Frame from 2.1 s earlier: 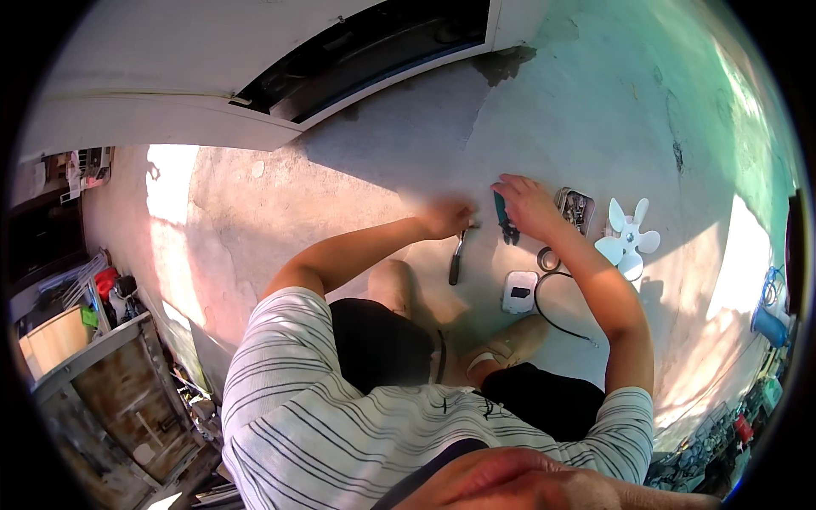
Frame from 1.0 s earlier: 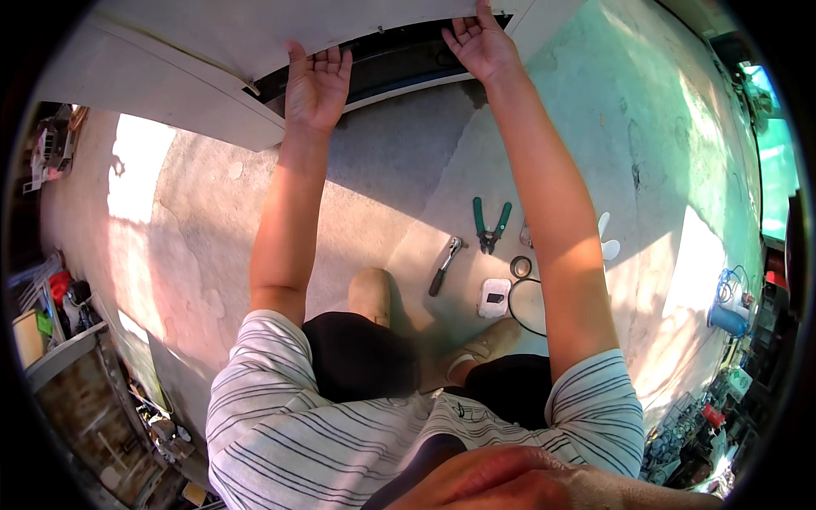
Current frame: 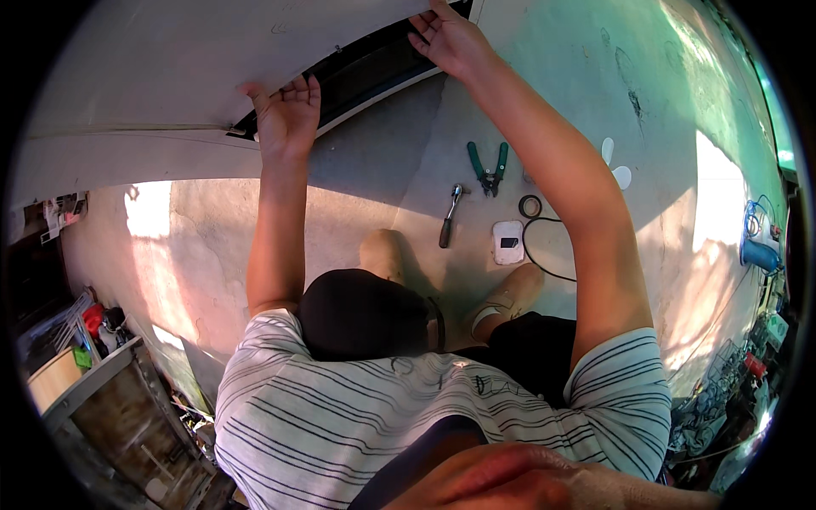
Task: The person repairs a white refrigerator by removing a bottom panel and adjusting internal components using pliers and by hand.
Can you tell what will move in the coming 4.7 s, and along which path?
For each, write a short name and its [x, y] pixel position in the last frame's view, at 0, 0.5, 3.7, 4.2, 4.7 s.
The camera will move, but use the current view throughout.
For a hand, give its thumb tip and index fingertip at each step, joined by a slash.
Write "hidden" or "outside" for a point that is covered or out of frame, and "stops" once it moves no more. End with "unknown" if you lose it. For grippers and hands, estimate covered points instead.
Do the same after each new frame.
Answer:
white refrigerator: [229, 70] [226, 56] [230, 102] [231, 39] hidden
left hand: [238, 84]/[276, 66] [322, 240]/[321, 210] unknown
right hand: outside [443, 143]/[446, 133] [421, 100]/[409, 89] [418, 85]/[406, 80] [392, 63]/[381, 56]

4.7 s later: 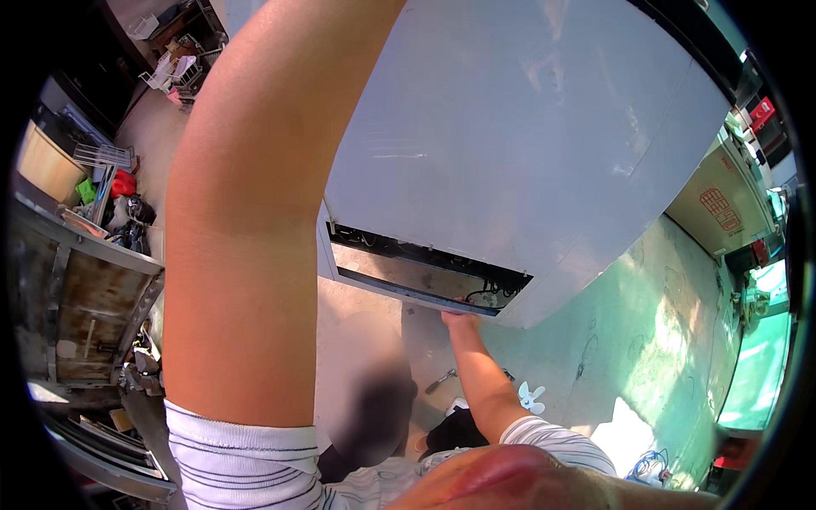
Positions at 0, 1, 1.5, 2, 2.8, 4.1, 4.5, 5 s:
white refrigerator: [491, 159] [455, 109] [460, 168] [429, 162] [462, 104] [489, 60] [478, 61] [470, 57]
right hand: [472, 303]/[471, 300] [491, 261]/[487, 249] [489, 225]/[483, 209] [411, 145]/[409, 131] [536, 45]/[511, 38] outside outside outside

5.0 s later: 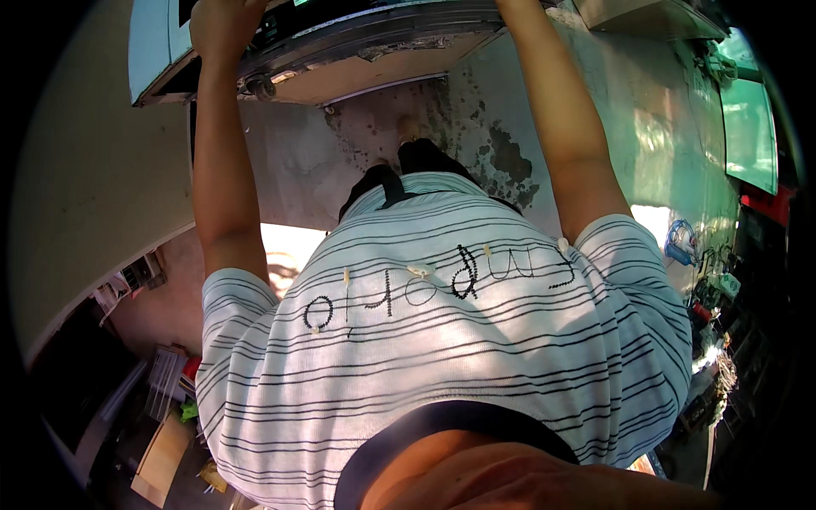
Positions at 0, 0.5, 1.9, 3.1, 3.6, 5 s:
white refrigerator: [357, 45] [366, 21] [378, 9] outside stops
left hand: outside outside outside [561, 125]/[565, 113] [557, 154]/[560, 154] [544, 292]/[549, 290]
right hand: outside outside outside [514, 345]/[514, 340] [612, 414]/[618, 439] [544, 265]/[547, 261]

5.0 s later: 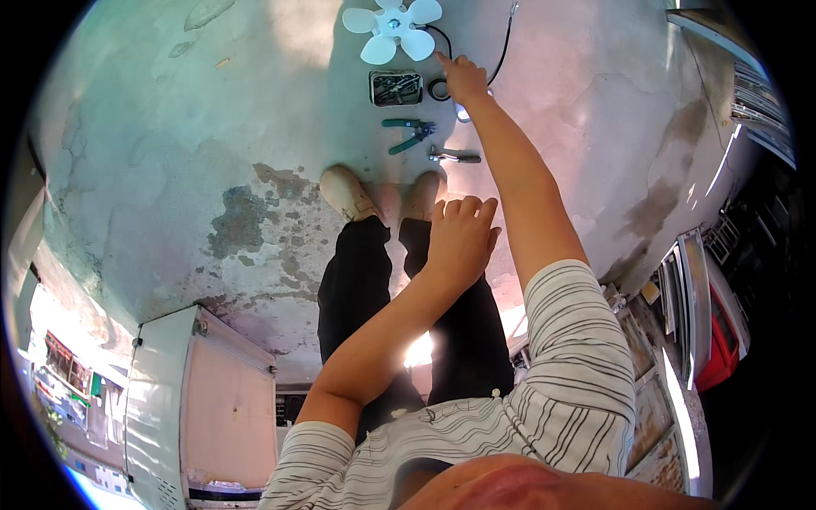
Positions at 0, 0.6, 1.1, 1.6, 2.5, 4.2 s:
small dark bolt: hidden hidden [442, 78] [312, 405] [317, 504] hidden
left hand: [491, 231]/[493, 203] [479, 196]/[475, 168] [446, 175]/[433, 157] [373, 422]/[370, 397] [320, 508]/[316, 500] outside
right hand: [448, 75]/[439, 60] [435, 52]/[435, 46] [433, 78]/[442, 79] [312, 422]/[292, 387] outside outside

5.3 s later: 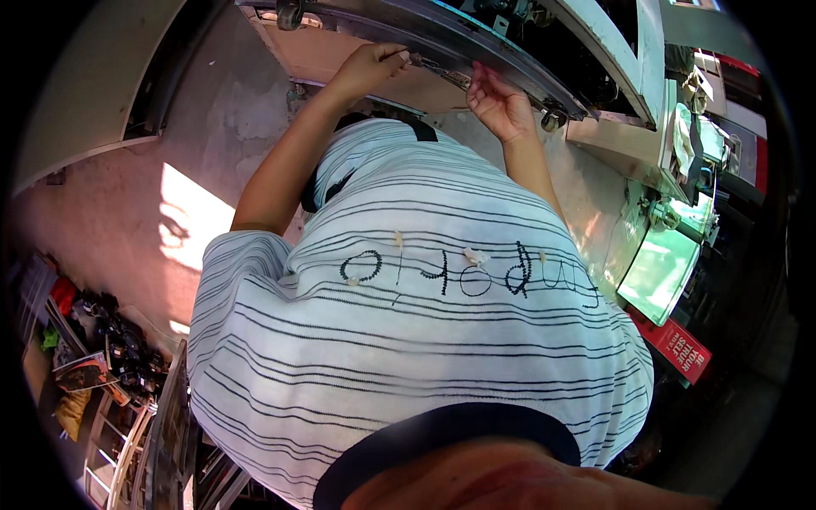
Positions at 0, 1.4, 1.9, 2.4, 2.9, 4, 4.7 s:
left hand: [410, 55]/[412, 53] [530, 11]/[537, 7] [543, 19]/[556, 13] outside [538, 2]/outside [484, 22]/[490, 14] outside
right hand: [490, 77]/[486, 64] [545, 52]/[544, 43] [542, 50]/[538, 47] [539, 48]/[538, 46] [539, 50]/[536, 46] [604, 101]/[599, 100] [605, 179]/[599, 176]

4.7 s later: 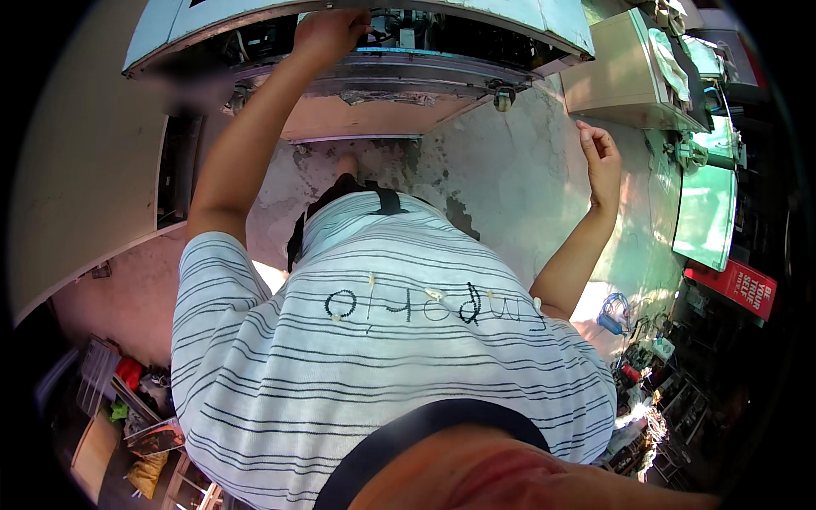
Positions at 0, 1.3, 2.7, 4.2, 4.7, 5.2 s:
left hand: [366, 27]/[363, 19] [423, 28]/[430, 23] [427, 25]/[428, 25] unknown
right hand: [573, 133]/[571, 133] [445, 41]/[445, 39] [452, 24]/[452, 21] [446, 34]/[452, 24] [426, 37]/[435, 19] [472, 47]/[481, 35]

